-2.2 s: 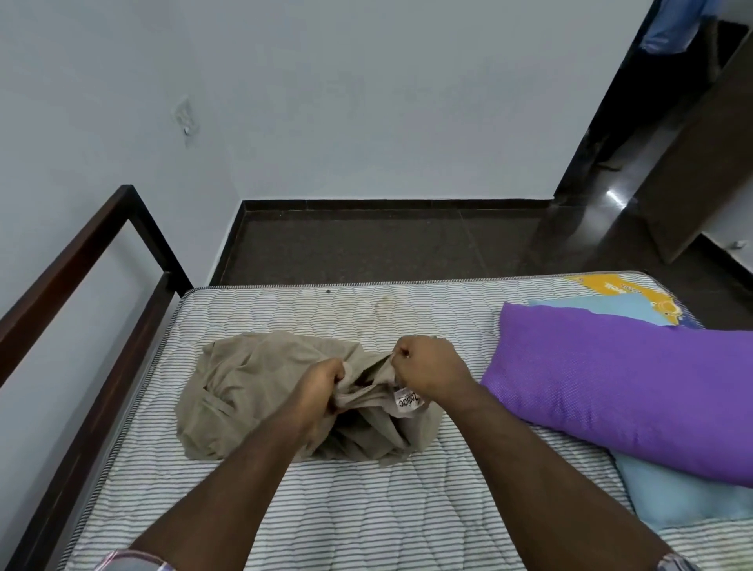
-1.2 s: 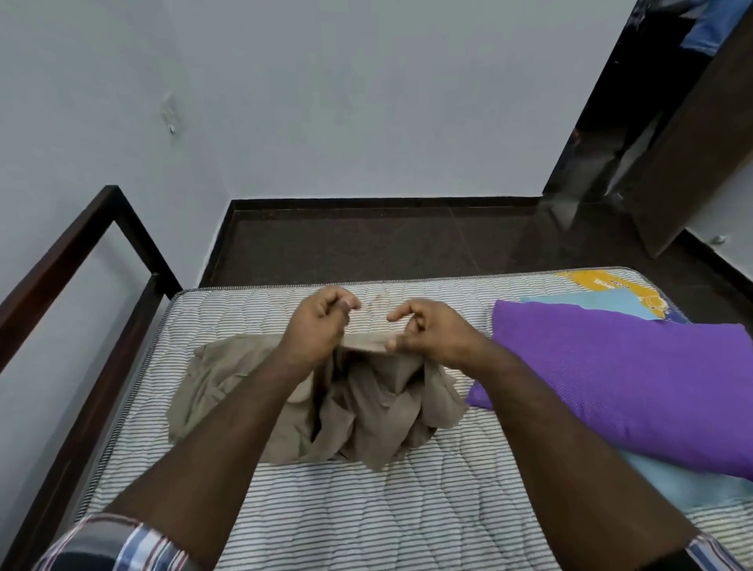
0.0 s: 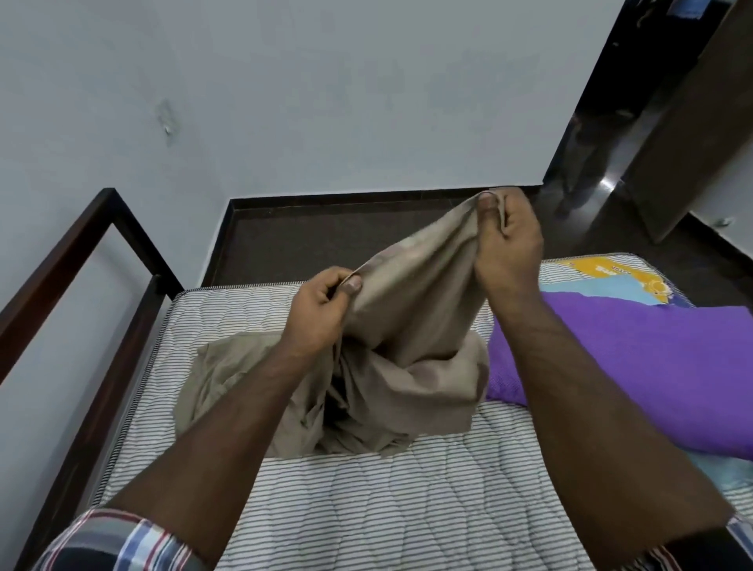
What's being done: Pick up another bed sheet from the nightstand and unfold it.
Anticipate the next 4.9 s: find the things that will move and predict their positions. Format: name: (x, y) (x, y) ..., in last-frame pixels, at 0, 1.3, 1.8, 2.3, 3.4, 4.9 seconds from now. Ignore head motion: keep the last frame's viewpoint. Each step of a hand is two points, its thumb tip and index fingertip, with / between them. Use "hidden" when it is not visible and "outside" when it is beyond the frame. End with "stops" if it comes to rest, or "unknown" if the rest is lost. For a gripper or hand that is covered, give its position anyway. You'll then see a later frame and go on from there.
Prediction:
beige bed sheet: (365, 359) (340, 378) (339, 391) (333, 394) (340, 367) (343, 387)
left hand: (355, 279)/(362, 290) (335, 287)/(341, 298) (386, 320)/(376, 317) (368, 294)/(385, 278) (310, 301)/(312, 310) (345, 315)/(334, 306)
right hand: (482, 199)/(474, 211) (415, 254)/(419, 270) (377, 260)/(392, 277) (345, 297)/(350, 266) (436, 214)/(431, 211) (377, 246)/(388, 241)

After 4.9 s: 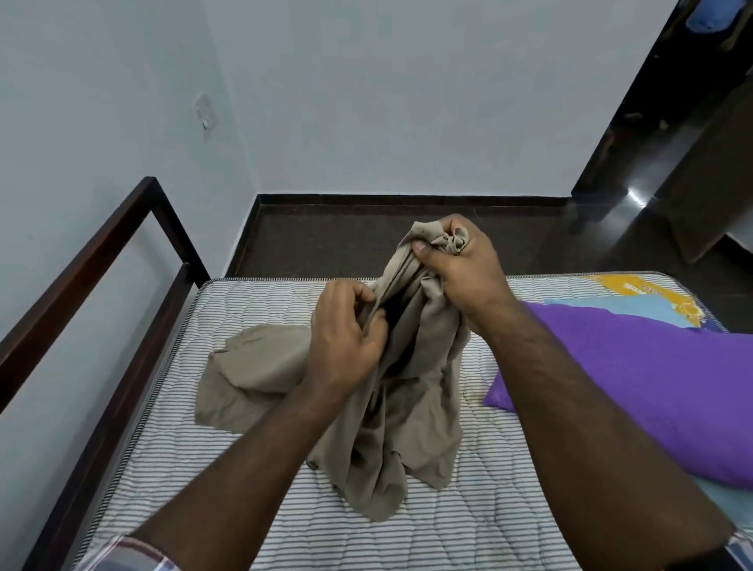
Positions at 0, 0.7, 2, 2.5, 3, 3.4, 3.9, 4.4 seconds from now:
beige bed sheet: (371, 383) (366, 377) (373, 376) (367, 374) (377, 373) (374, 400) (373, 387) (373, 369)
left hand: (376, 313)/(366, 303) (394, 375)/(393, 360) (383, 231)/(389, 240) (334, 235)/(343, 239) (364, 268)/(375, 270) (396, 341)/(399, 312) (400, 258)/(408, 284) (363, 317)/(357, 328)
right hand: (413, 246)/(425, 242) (425, 244)/(433, 257) (380, 318)/(383, 290) (428, 286)/(407, 253) (428, 266)/(426, 255) (412, 302)/(421, 279) (382, 300)/(387, 261) (480, 232)/(488, 230)

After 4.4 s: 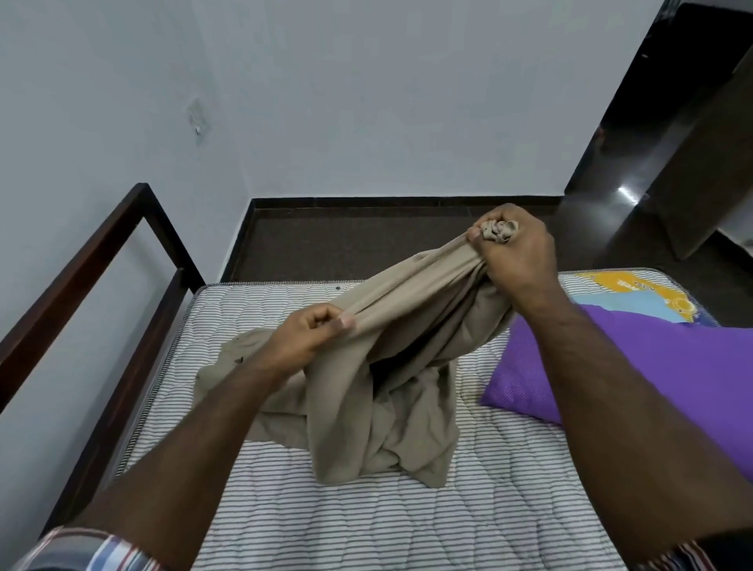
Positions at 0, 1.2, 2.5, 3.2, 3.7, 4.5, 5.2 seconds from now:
beige bed sheet: (367, 371) (352, 358) (359, 356) (383, 314) (372, 326) (363, 356) (369, 360)
left hand: (356, 319)/(351, 330) (316, 223)/(320, 228) (340, 311)/(344, 295) (310, 199)/(315, 223) (298, 207)/(303, 207) (345, 244)/(345, 254) (358, 239)/(355, 249)
right hand: (471, 232)/(478, 230) (418, 295)/(388, 266) (434, 219)/(442, 215) (516, 158)/(517, 156) (504, 182)/(510, 164) (405, 251)/(444, 275) (415, 252)/(414, 251)

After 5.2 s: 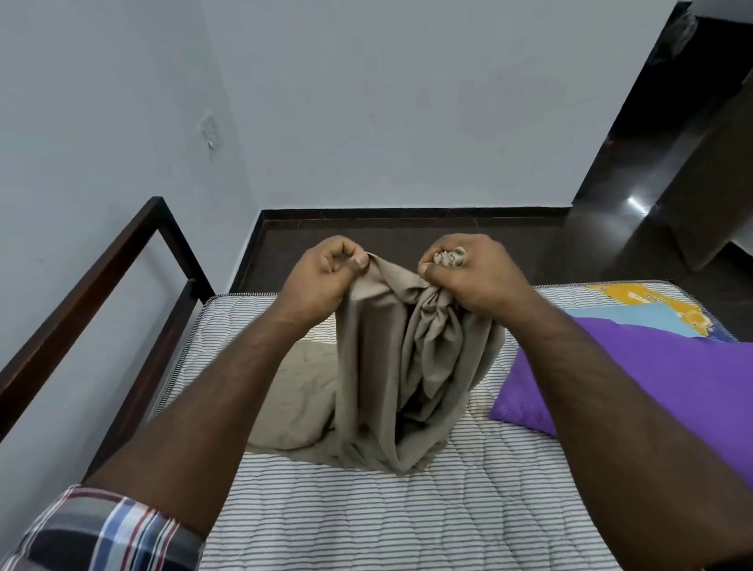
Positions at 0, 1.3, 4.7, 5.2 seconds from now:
beige bed sheet: (376, 374) (377, 388) hidden (346, 435)
left hand: (366, 255)/(363, 264) (417, 277)/(415, 282) unknown
right hand: (423, 267)/(421, 266) (388, 313)/(395, 297) unknown

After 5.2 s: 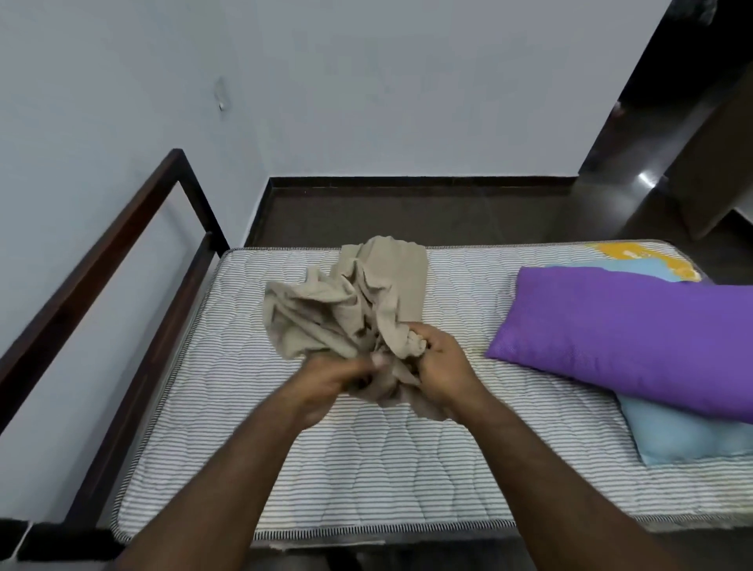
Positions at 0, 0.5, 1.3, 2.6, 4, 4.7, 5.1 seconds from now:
beige bed sheet: (359, 316) (363, 330) (361, 382) (330, 349) (337, 349) (350, 314) (369, 257)
left hand: (387, 368)/(383, 366) (185, 346)/(209, 334) (287, 414)/(297, 405) (248, 389)/(250, 363) (254, 310)/(276, 297) (194, 234)/(211, 232) (163, 170)/(175, 162)
right hand: (397, 353)/(384, 331) (601, 335)/(610, 304) (294, 441)/(300, 415) (269, 398)/(282, 342) (376, 366)/(377, 347) (392, 376)/(393, 384) (535, 120)/(529, 126)

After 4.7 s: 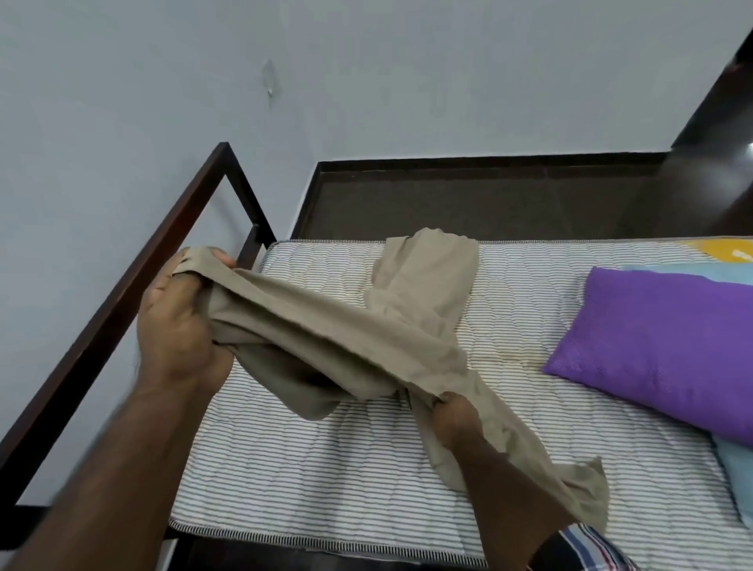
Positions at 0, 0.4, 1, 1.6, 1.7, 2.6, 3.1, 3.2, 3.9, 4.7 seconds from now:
beige bed sheet: (388, 341) (412, 281) (378, 393) (338, 404) (340, 400) (444, 344) (525, 363) (548, 355) outside outside
left hand: (210, 266)/(226, 268) (190, 183)/(203, 173) (211, 446)/(213, 439) (433, 472)/(450, 459) (439, 466)/(447, 460) (283, 370)/(300, 370) (720, 309)/(729, 297) outside outside outside
right hand: (435, 400)/(435, 408) (644, 104)/(633, 112) (519, 535)/(522, 539) (424, 467)/(427, 457) (434, 462)/(440, 457) (583, 347)/(575, 343) (751, 297)/(743, 256) outside outside outside

